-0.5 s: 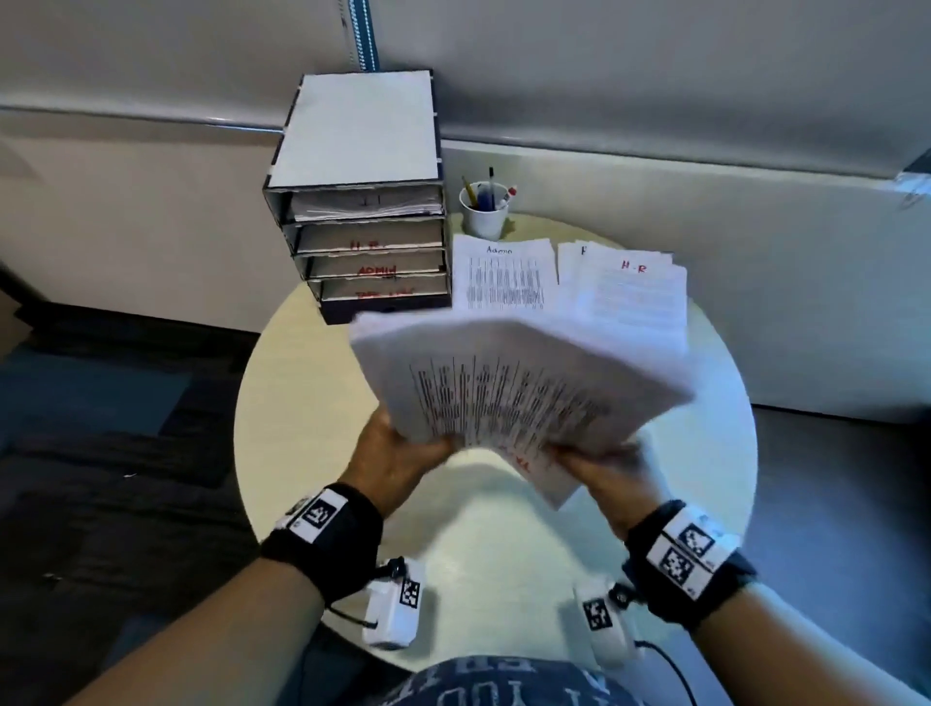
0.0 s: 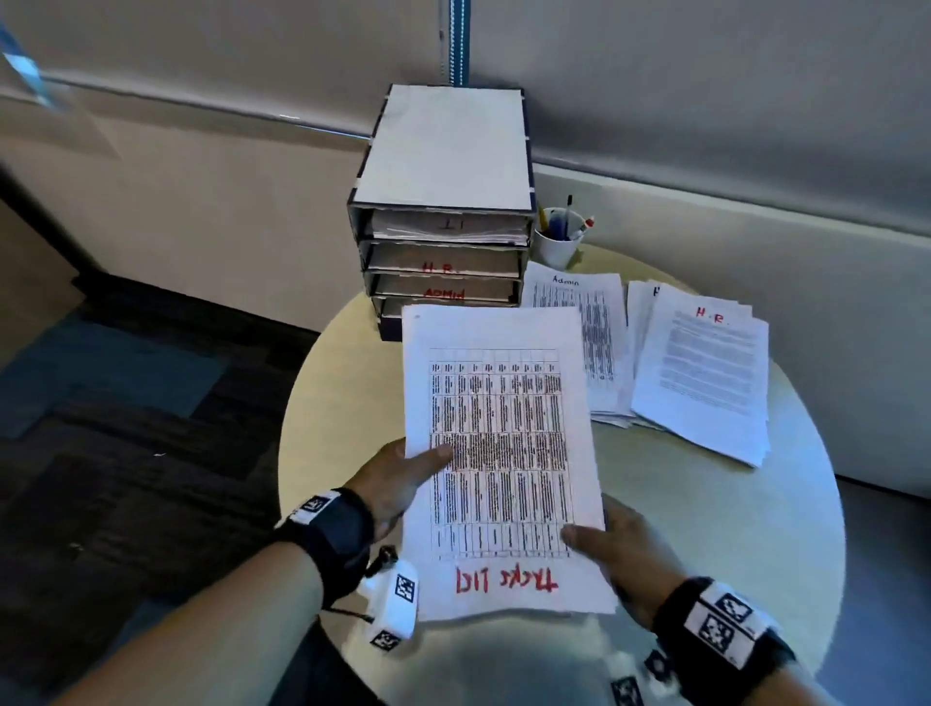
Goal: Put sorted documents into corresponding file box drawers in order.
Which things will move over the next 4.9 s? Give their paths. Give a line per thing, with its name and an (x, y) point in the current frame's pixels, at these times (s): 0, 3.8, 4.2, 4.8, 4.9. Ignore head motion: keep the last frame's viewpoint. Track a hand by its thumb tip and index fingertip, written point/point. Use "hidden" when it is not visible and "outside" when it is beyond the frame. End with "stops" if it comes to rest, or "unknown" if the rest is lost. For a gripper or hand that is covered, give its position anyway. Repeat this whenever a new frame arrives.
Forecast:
paper stack labeled Task List: (502, 459) (445, 311) stops

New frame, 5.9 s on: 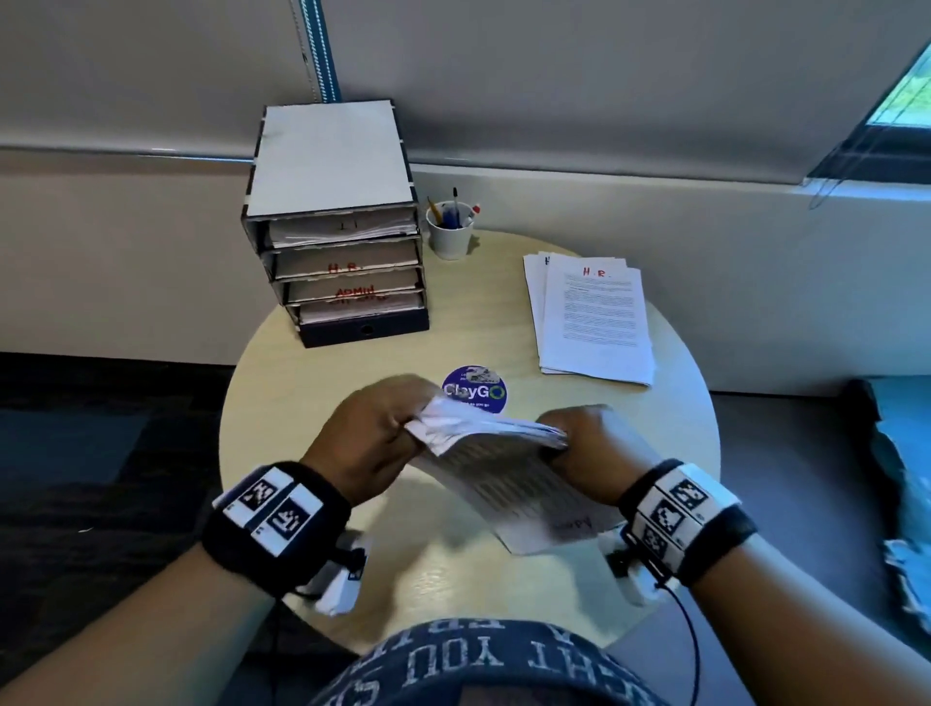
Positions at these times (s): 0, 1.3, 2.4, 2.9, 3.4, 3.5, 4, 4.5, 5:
paper stack labeled Admin: (506, 473) (501, 446) (489, 412) (484, 469) (415, 474) (423, 466) (416, 391) (407, 368) (404, 351)
left hand: (444, 416)/(456, 410) (449, 431)/(447, 415) (378, 437)/(373, 400) (379, 459)/(382, 438) (319, 425)/(305, 429) (325, 434)/(307, 437) (322, 385)/(328, 377) (313, 358)/(315, 342) (316, 324)/(319, 307)
right hand: (547, 452)/(547, 451) (541, 452)/(545, 429) (598, 432)/(602, 404) (585, 471)/(578, 447) (503, 465)/(504, 467) (499, 469)/(497, 463) (494, 424)/(498, 420) (469, 395)/(464, 375) (463, 380)/(460, 360)

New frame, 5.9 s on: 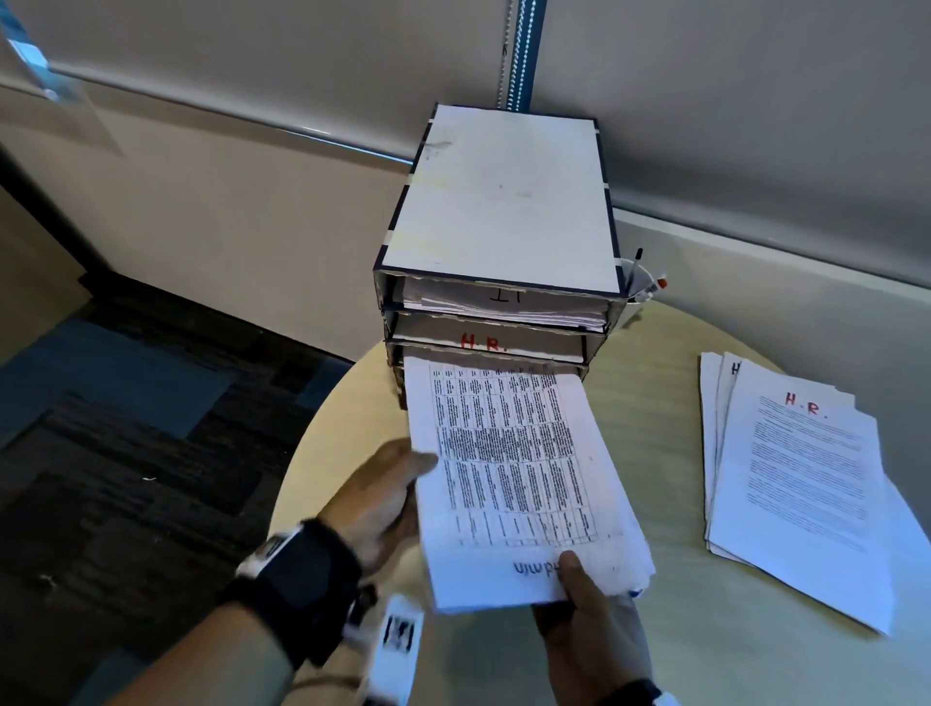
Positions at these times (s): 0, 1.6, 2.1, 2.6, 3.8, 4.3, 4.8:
paper stack labeled Admin: (516, 473) (481, 375) stops
paper stack labeled H.R.: (800, 488) (793, 481) (774, 470) (680, 698) (706, 577) (686, 674) (661, 604)
right hand: (559, 553)/(576, 516) (832, 554)/(898, 589) (838, 558)/(853, 559) outside outside outside outside

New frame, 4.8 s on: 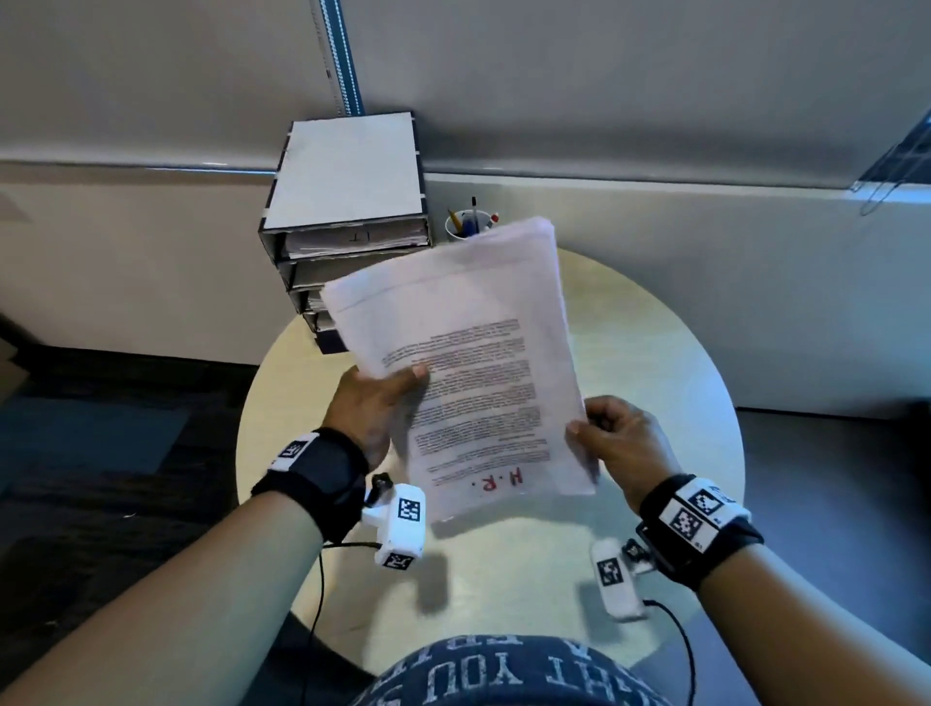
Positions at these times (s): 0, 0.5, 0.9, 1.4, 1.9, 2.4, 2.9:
paper stack labeled H.R.: (468, 376) (496, 381) (475, 425) (470, 490) (510, 357) (475, 398) (441, 448)
left hand: (425, 371)/(429, 362) (366, 400)/(383, 377) (368, 433)/(369, 401) (382, 480)/(381, 461) (439, 408)/(431, 368) (430, 441)/(419, 415) (391, 436)/(394, 423)
right hand: (570, 428)/(570, 417) (591, 418)/(585, 395) (591, 450)/(590, 428) (586, 477)/(568, 473) (555, 403)/(553, 372) (522, 443)/(532, 422) (482, 475)/(483, 453)

